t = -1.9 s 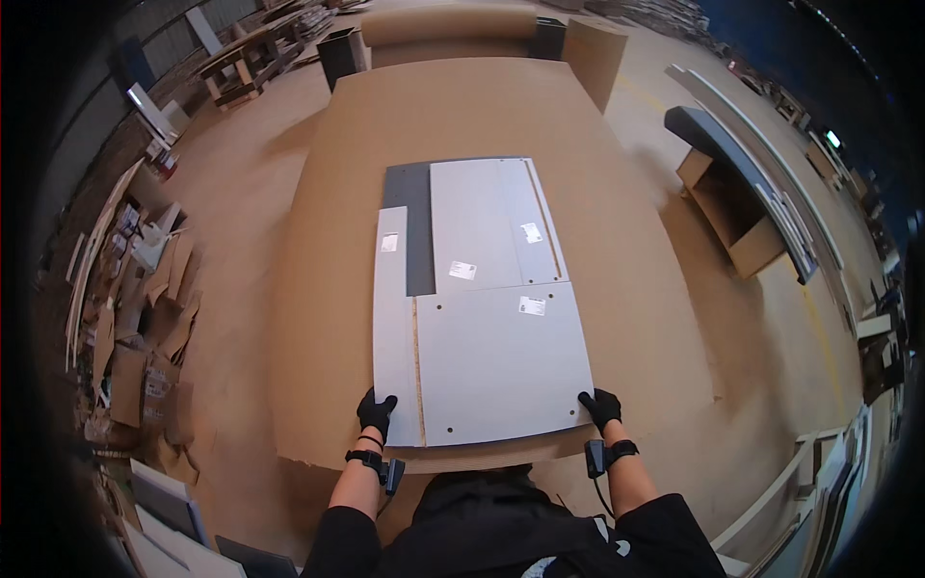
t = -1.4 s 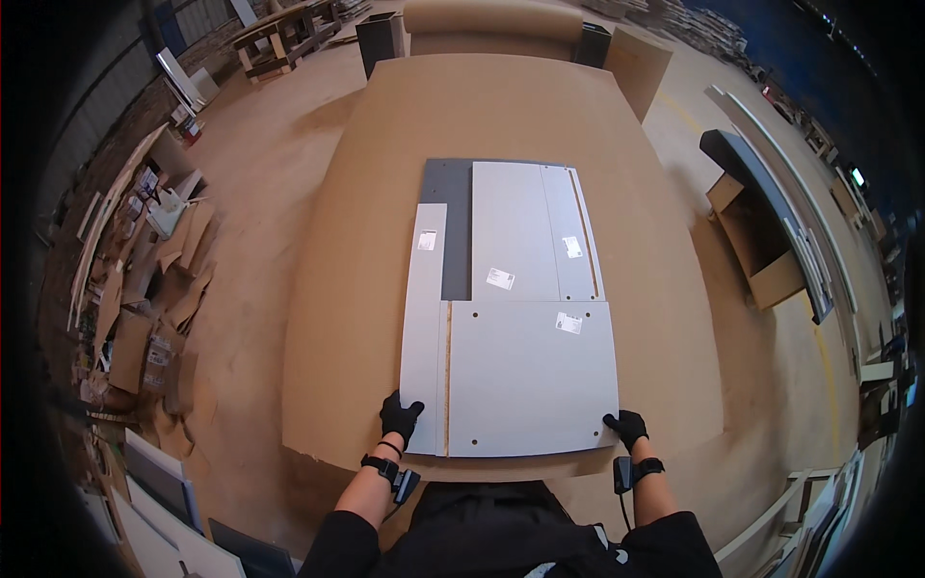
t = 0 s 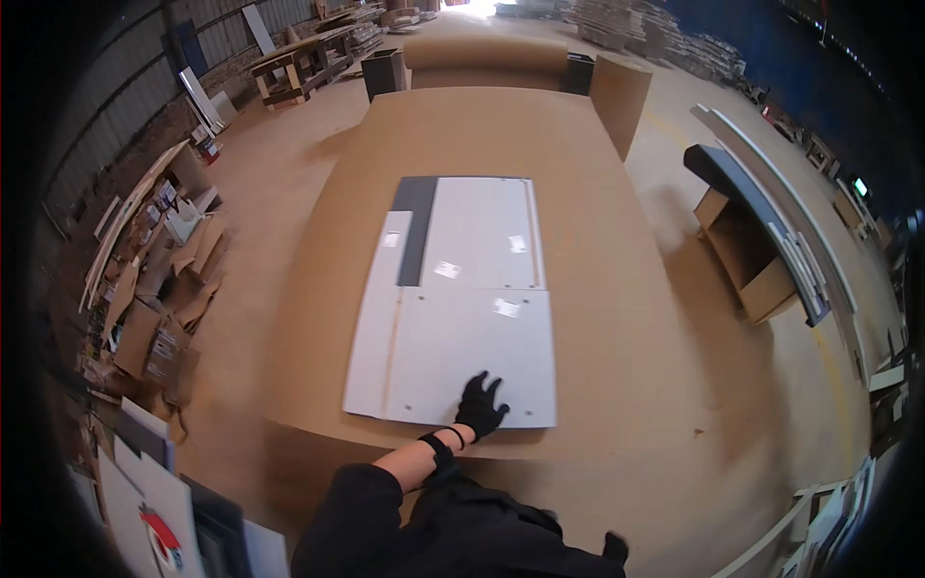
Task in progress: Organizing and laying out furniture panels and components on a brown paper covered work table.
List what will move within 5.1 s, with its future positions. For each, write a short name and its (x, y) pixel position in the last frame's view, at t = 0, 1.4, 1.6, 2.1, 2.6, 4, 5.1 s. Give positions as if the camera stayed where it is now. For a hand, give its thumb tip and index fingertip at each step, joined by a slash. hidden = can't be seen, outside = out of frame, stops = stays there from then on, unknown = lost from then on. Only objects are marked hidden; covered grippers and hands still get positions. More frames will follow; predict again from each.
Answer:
short narrow white strip: hidden (809, 263) (806, 257) (761, 224) (688, 183) (428, 213) (552, 227)
left hand: (503, 410)/(493, 382) (673, 382)/(661, 387) (700, 410)/(688, 417) (730, 424)/(721, 439) (687, 337)/(677, 342) unknown
right hand: (607, 536)/(610, 536) (808, 311)/(809, 312) (802, 286)/(805, 286) (782, 266)/(784, 259) (693, 196)/(684, 182) (420, 216)/(411, 217) (670, 318)/(667, 323)

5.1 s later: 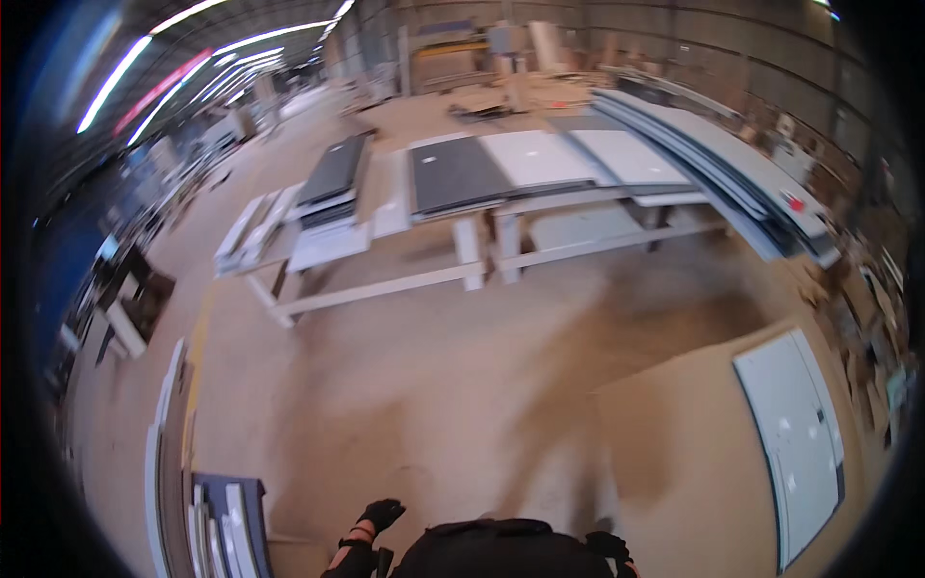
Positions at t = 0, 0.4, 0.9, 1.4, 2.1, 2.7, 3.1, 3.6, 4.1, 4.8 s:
narrow white grooved panel: hidden (264, 212) (264, 212) (264, 212) (264, 212) (264, 212) (267, 213) (278, 214) (276, 228) (311, 252)
left hand: (400, 511)/(396, 504) (372, 452)/(374, 447) (295, 422)/(296, 425) (252, 347)/(252, 351) (233, 266)/(233, 269) (249, 246)/(247, 242) (206, 255)/(202, 256) (209, 255)/(207, 255) (229, 237)/(229, 235) (236, 239)/(238, 236)
right hand: (588, 525)/(586, 521) (550, 479)/(552, 481) (398, 315)/(403, 320) (317, 291)/(314, 293) (257, 241)/(257, 241) (275, 236)/(281, 239) (277, 231)/(278, 236) (282, 229)/(285, 231) (272, 245)/(278, 245) (297, 270)/(301, 272)

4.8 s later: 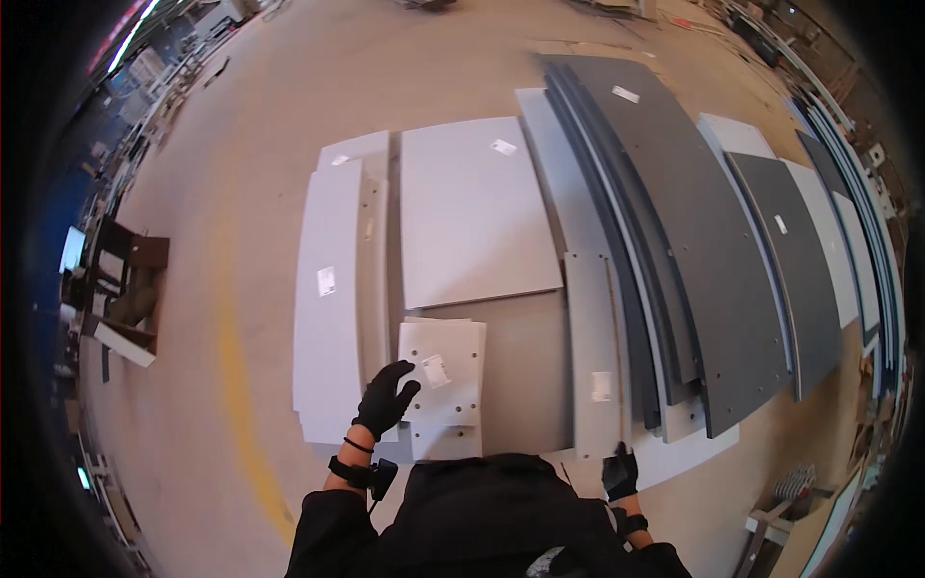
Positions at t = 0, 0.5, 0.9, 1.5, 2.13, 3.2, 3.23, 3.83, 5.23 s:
narrow white grooved panel: (598, 361) (613, 345) stops
long light gray panel: (328, 295) (328, 295) (334, 300) (317, 301) (391, 285) (686, 195) (683, 194) (686, 184) (686, 184)
left hand: (412, 385)/(405, 366) (308, 390)/(297, 387) (309, 381)/(313, 385) (281, 368)/(298, 376) (356, 292)/(385, 288) (625, 261)/(615, 262) (581, 278)/(575, 273) (347, 430)/(334, 426) (429, 277)/(416, 287)
right hand: (620, 451)/(617, 443) (487, 411)/(476, 391) (348, 411)/(372, 396) (315, 407)/(345, 397) (419, 333)/(432, 329) (734, 275)/(747, 251) (734, 276)/(745, 248) (541, 311)/(537, 269) (544, 282)/(571, 266)

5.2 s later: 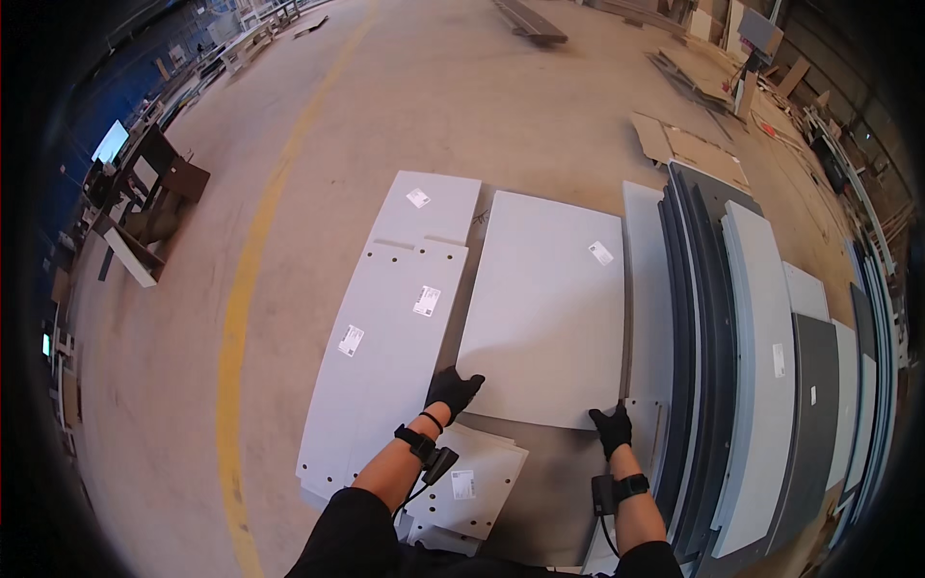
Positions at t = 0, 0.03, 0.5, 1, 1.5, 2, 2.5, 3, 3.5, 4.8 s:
wide light gray panel: (548, 306) (549, 306) (572, 338) (724, 397) hidden hidden hidden hidden hidden hidden
left hand: (484, 376)/(463, 375) (483, 375)/(462, 375) (449, 388)/(456, 376) (411, 449)/(397, 401) outside unknown
right hand: (594, 411)/(623, 399) (595, 411)/(625, 399) (604, 431)/(613, 420) outside unknown

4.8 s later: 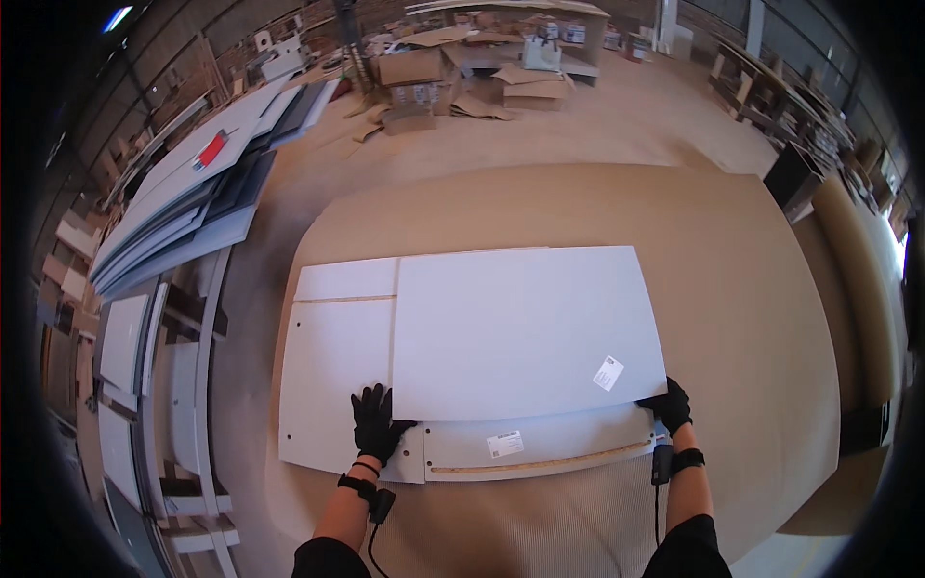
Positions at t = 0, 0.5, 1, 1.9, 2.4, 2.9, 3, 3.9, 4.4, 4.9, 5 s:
long narrow white strip: hidden hidden hidden hidden hidden hidden hidden outside (511, 488) (528, 432) (527, 431)
left hand: (410, 420)/(389, 391) (402, 413)/(390, 388) (400, 412)/(389, 387) (412, 454)/(405, 430) outside outside outside outside outside outside outside
right hand: (638, 399)/(652, 383) (639, 391)/(655, 378) (640, 387)/(657, 374) outside outside unknown

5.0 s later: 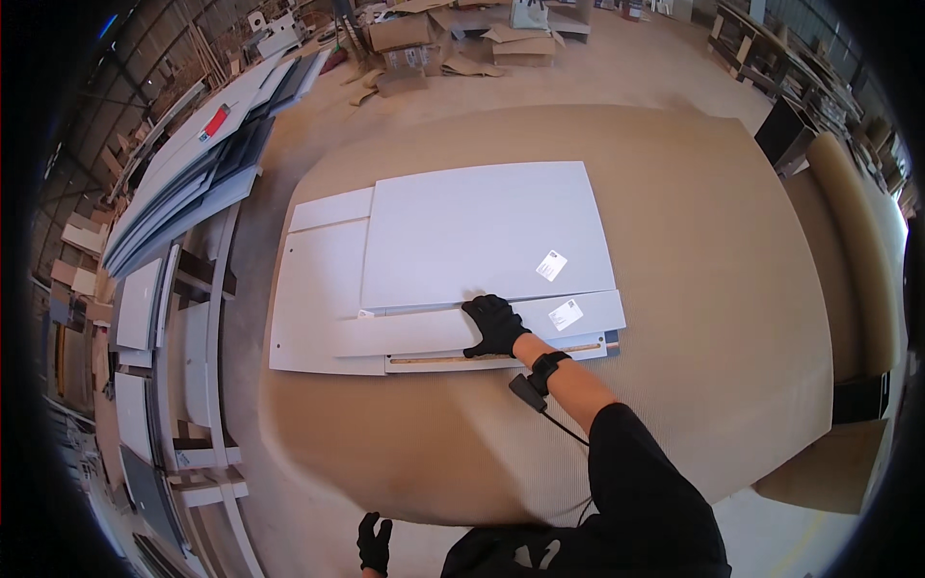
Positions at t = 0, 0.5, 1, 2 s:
long narrow white strip: (478, 328) (476, 322) (469, 317) (409, 371)
left hand: (389, 524)/(375, 516) (404, 532)/(390, 525) (411, 534)/(395, 526) outside
right hand: (469, 353)/(466, 305) (538, 343)/(558, 294) (589, 334)/(620, 292) (453, 514)/(444, 492)

